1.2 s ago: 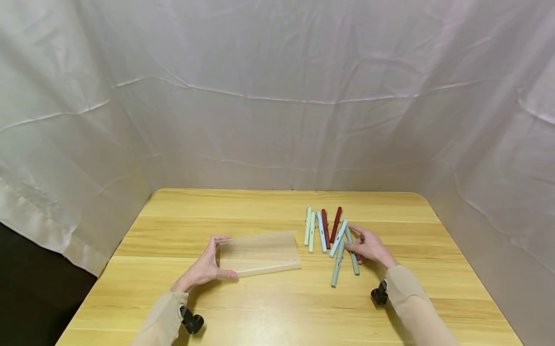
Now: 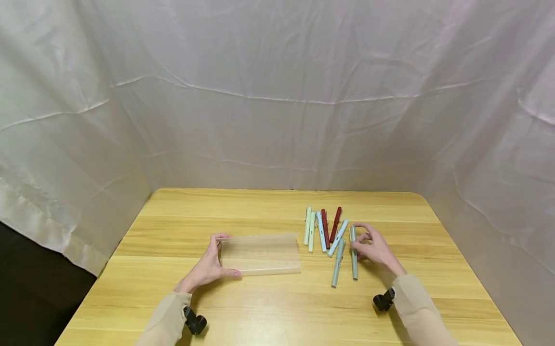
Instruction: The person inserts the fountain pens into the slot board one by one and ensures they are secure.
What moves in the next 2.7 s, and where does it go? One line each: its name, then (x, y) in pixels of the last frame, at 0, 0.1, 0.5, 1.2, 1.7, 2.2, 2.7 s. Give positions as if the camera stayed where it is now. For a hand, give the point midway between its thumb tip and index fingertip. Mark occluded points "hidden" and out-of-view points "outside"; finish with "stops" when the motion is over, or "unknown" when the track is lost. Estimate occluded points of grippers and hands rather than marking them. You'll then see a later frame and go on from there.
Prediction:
gray-green fountain pen: (354, 253) (353, 251) (344, 247) (323, 239) (308, 237) (300, 238) (295, 241)
right hand: (354, 234) (354, 233) (347, 228) (326, 222) (312, 221) (303, 224) (298, 227)

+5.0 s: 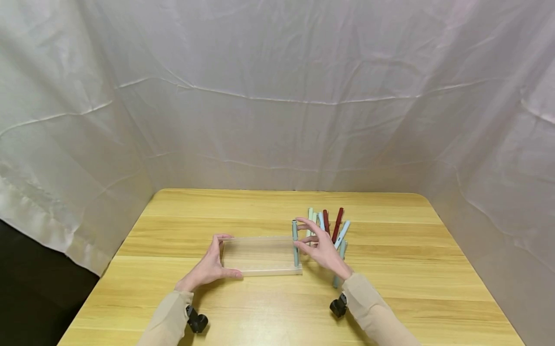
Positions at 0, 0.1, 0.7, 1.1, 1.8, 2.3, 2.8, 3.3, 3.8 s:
right hand: (298, 230) (298, 231) (309, 232) (323, 236) (348, 243) (352, 246) (346, 247) (344, 249) (343, 251)

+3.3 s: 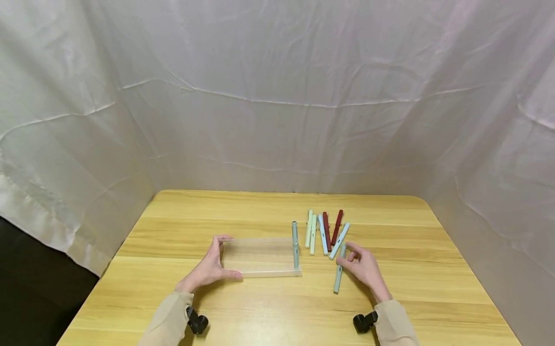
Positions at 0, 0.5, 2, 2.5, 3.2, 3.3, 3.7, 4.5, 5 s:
gray-green fountain pen: (340, 269) (341, 271) (352, 264) (348, 261) (333, 251) (331, 250) (323, 244) (305, 239) (297, 241)
right hand: (344, 251) (342, 253) (349, 244) (348, 240) (337, 234) (334, 233) (326, 228) (305, 224) (294, 227)

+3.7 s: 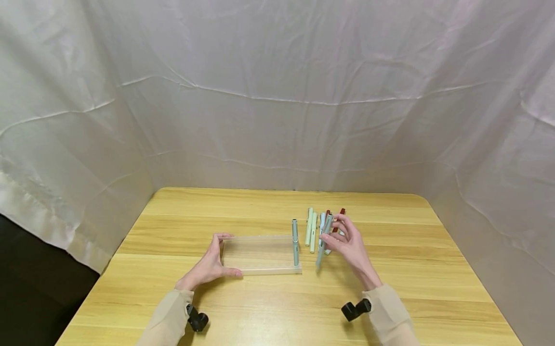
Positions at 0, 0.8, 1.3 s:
gray-green fountain pen: (323, 242) (302, 237) (294, 239)
right hand: (327, 226) (305, 222) (294, 225)

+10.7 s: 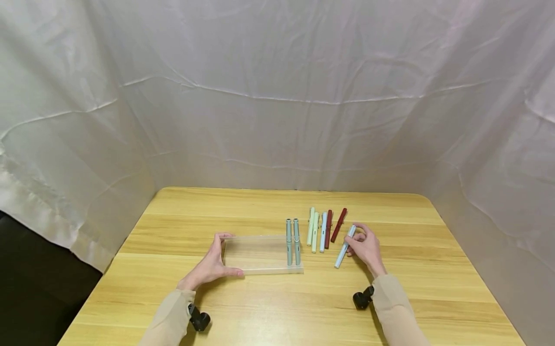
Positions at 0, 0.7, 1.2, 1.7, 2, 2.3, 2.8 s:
light blue fountain pen: (345, 246) (346, 244) (343, 242) (336, 239) (330, 237) (324, 237) (313, 237)
right hand: (351, 231) (353, 228) (350, 225) (344, 221) (337, 220) (331, 221) (320, 220)

